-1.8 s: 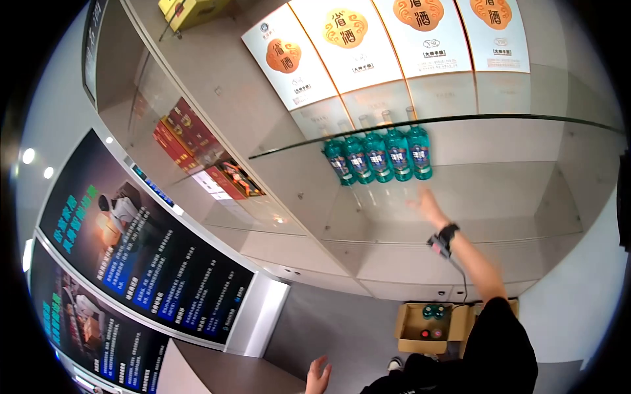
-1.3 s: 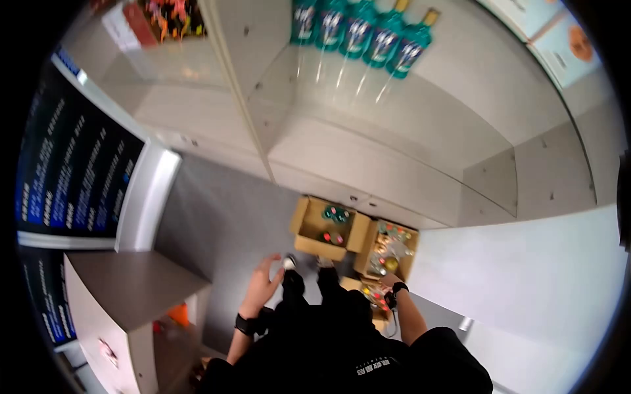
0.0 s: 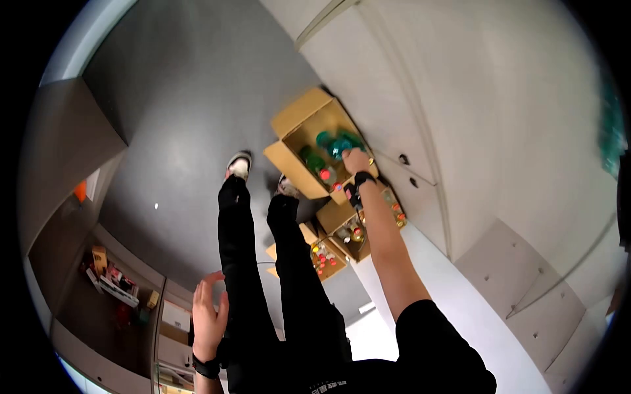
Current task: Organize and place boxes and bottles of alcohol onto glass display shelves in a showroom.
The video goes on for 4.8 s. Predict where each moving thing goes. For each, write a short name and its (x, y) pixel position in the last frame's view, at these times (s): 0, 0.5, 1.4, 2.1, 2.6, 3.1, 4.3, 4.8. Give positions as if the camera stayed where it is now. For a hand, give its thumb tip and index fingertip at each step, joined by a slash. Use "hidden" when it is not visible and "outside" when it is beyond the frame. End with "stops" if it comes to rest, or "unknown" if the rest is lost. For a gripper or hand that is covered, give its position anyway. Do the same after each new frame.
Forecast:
teal liquor bottle with gold cap: (335, 147) (430, 351) hidden outside (598, 312) (605, 276) (610, 211) (614, 184)
left hand: (222, 292)/(219, 274) (338, 388)/(363, 389) unknown
right hand: (344, 148)/(349, 155) (444, 351)/(451, 321) outside outside/(536, 381) (591, 312)/(597, 294) (595, 272)/(601, 264) (596, 205)/(595, 209) (601, 174)/(601, 188)

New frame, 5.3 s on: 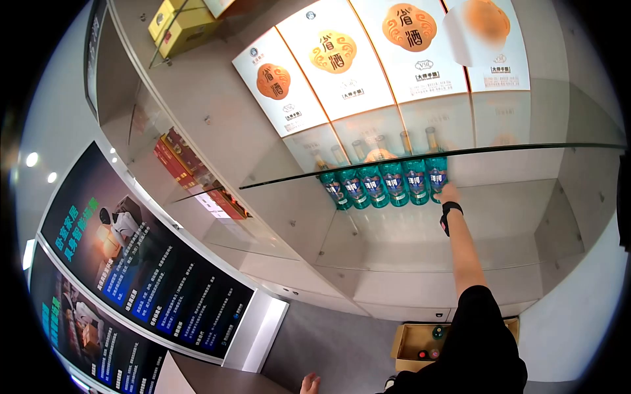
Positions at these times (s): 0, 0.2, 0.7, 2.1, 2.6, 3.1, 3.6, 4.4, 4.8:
teal liquor bottle with gold cap: (437, 333) (437, 333) (437, 333) (430, 333) (427, 336) (379, 346) (395, 361) (437, 333) (467, 299)
left hand: (315, 380)/(313, 373) (314, 382)/(313, 376) (340, 360)/(341, 356) outside outside (358, 380)/(344, 362) (401, 377)/(398, 346) (443, 353)/(431, 327) (421, 354)/(422, 321)
right hand: (433, 195)/(448, 183) (432, 200)/(449, 187) (440, 333)/(443, 327) (433, 330)/(439, 321) (430, 333)/(436, 333) (398, 348)/(399, 340) (409, 367)/(424, 335) (413, 363)/(453, 339) (441, 328)/(463, 296)

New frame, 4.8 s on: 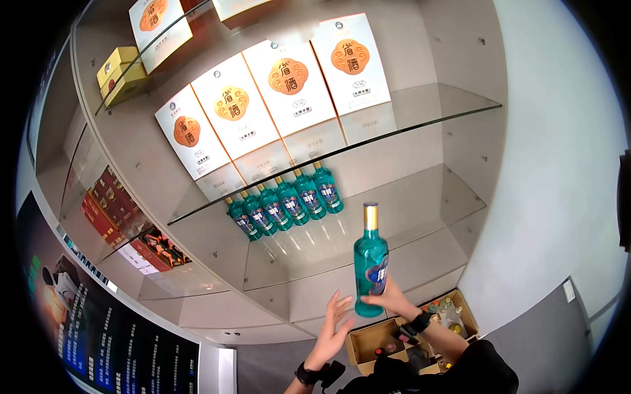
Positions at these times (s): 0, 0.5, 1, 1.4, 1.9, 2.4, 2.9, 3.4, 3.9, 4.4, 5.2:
teal liquor bottle with gold cap: (371, 264) (370, 209) (364, 203) (365, 204) (361, 199) (353, 186) (348, 182) stops
left hand: (352, 318)/(339, 291) (279, 371)/(272, 362) (275, 382)/(268, 374) (276, 382)/(268, 375) (282, 376)/(274, 370) (284, 381)/(275, 375) (282, 384)/(274, 381) (284, 374)/(278, 369) (307, 352)/(307, 347) (316, 365)/(315, 358) outside
right hand: (361, 295)/(369, 266) (363, 233)/(371, 205) (360, 223)/(370, 203) (360, 224)/(370, 205) (358, 220)/(368, 199) (350, 206)/(359, 188) (344, 197)/(352, 181) (343, 202)/(358, 186) (405, 326)/(409, 319) (382, 329)/(384, 327) (378, 352)/(384, 349)

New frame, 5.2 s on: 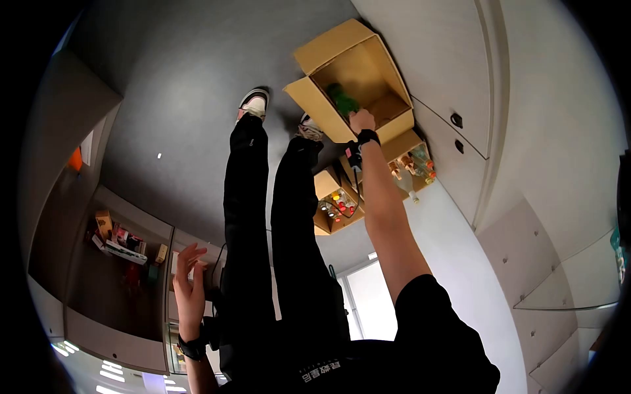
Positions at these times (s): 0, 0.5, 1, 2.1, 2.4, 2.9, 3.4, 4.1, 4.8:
green glass bottle with red cap: (344, 102) (414, 143) outside outside outside (578, 329) (588, 307) (589, 307) (605, 284)
left hand: (197, 261)/(197, 242) (250, 357)/(233, 345) outside outside unknown
right hand: (348, 108)/(355, 113) (425, 166)/(426, 158) unknown

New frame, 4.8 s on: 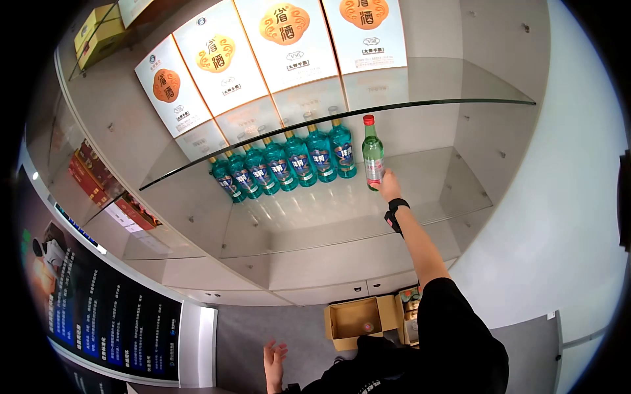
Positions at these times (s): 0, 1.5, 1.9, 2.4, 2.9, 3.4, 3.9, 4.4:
green glass bottle with red cap: (374, 156) (362, 142) stops
clear bottle with red cap and green label: (369, 327) (369, 327) (369, 327) (369, 327) (367, 327) (356, 324) (313, 340) (324, 316)
left hand: (277, 346)/(273, 338) (266, 347)/(266, 344) (283, 339)/(285, 335) (290, 369)/(290, 366) (305, 392)/(308, 390) (301, 374)/(300, 371) (311, 348)/(299, 326) (317, 328)/(316, 304)
right hand: (371, 183)/(384, 171) (358, 180)/(372, 162) (345, 302)/(340, 295) (379, 333)/(382, 329) (365, 327)/(370, 320) (356, 324)/(361, 322) (303, 339)/(298, 328) (318, 355)/(337, 320)

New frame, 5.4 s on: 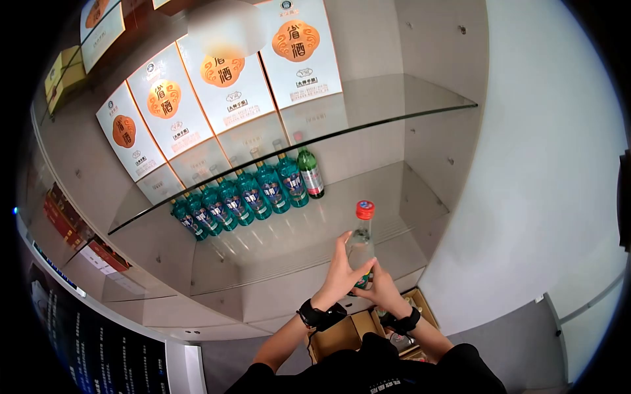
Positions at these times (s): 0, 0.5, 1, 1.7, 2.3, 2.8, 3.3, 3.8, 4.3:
clear bottle with red cap and green label: (361, 249) (351, 189) (348, 184) (340, 174) (327, 162) (326, 162) (319, 170) (319, 170) hidden
left hand: (368, 256)/(347, 230) (277, 305)/(263, 292) (260, 346)/(249, 339) (273, 339)/(262, 331) (270, 350)/(260, 345) (267, 349)/(256, 342) (263, 344)/(259, 336) (288, 352)/(289, 344) (299, 385)/(297, 381)
right hand: (351, 285)/(367, 262) (349, 214)/(360, 194) (346, 207)/(356, 190) (340, 198)/(348, 181) (325, 183)/(334, 168) (327, 184)/(337, 170) (355, 254)/(355, 242) (390, 345)/(391, 342) (381, 307)/(386, 303)

